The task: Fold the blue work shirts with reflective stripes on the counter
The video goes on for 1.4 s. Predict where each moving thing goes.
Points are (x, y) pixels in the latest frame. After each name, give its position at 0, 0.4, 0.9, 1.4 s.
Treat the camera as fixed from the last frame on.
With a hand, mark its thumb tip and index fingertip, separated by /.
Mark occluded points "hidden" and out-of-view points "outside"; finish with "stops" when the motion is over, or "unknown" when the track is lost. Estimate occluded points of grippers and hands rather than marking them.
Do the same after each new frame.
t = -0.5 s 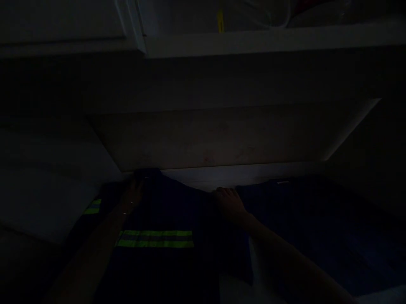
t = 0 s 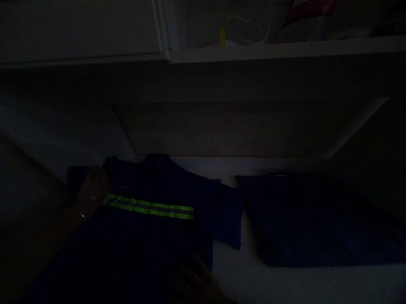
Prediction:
navy shirt with wide reflective stripe: (145, 230) (152, 208) stops
left hand: (110, 186)/(117, 180) (160, 212)/(166, 209) (275, 237)/(258, 222) (270, 208)/(261, 201)

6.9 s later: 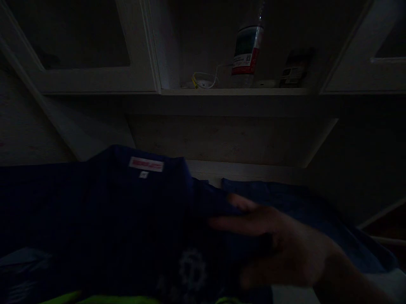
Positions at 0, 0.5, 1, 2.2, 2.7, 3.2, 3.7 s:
navy striped shirt with chest logo: (130, 245) (138, 205) (139, 196) (159, 190) (164, 192) stops
lighter blue shirt with thin stripe: (311, 215) (311, 215) (311, 215) (311, 215) (271, 197) (283, 203) (280, 239)

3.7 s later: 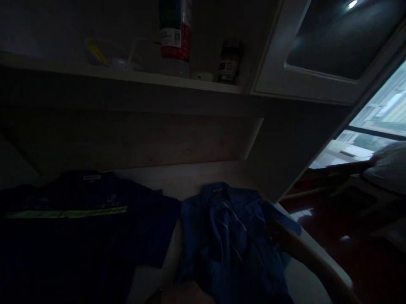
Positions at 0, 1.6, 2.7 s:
lighter blue shirt with thin stripe: (232, 245) (246, 267) (224, 273)
left hand: outside (223, 300)/(227, 280) (154, 266)/(155, 257)
right hand: (264, 231)/(263, 232) (338, 277)/(334, 270) (265, 222)/(265, 214)

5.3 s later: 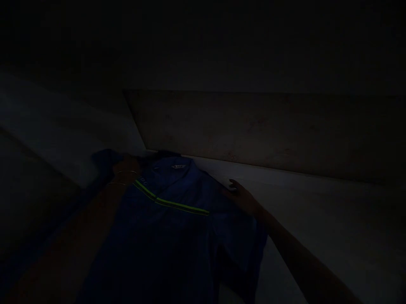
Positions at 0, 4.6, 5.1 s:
lighter blue shirt with thin stripe: (162, 241) (211, 288) outside
left hand: (143, 161)/(134, 160) outside (220, 231)/(222, 214)
right hand: (225, 192)/(228, 181) (354, 187)/(342, 186) (339, 261)/(339, 240)

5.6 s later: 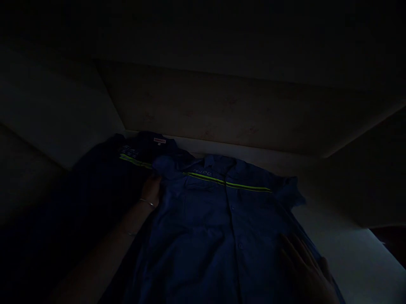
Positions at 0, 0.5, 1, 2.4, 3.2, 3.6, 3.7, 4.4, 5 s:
lighter blue shirt with thin stripe: (225, 241) (223, 230) (228, 219) (227, 214) (229, 216) (229, 218) (230, 218) (235, 217) (236, 221)
left hand: (161, 177)/(163, 175) (158, 184)/(157, 183) (155, 180)/(148, 173) (163, 165)/(159, 164) (157, 178)/(155, 179) (148, 168)/(151, 170) (152, 169)/(151, 169) (211, 183)/(208, 173) (209, 193)/(208, 183)
right hand: (288, 267)/(277, 248) (263, 183)/(262, 177) (274, 188)/(272, 186) (191, 181)/(190, 174) (174, 197)/(172, 187) (172, 205)/(167, 196) (176, 203)/(172, 194) (298, 199)/(292, 199) (310, 203)/(308, 202)

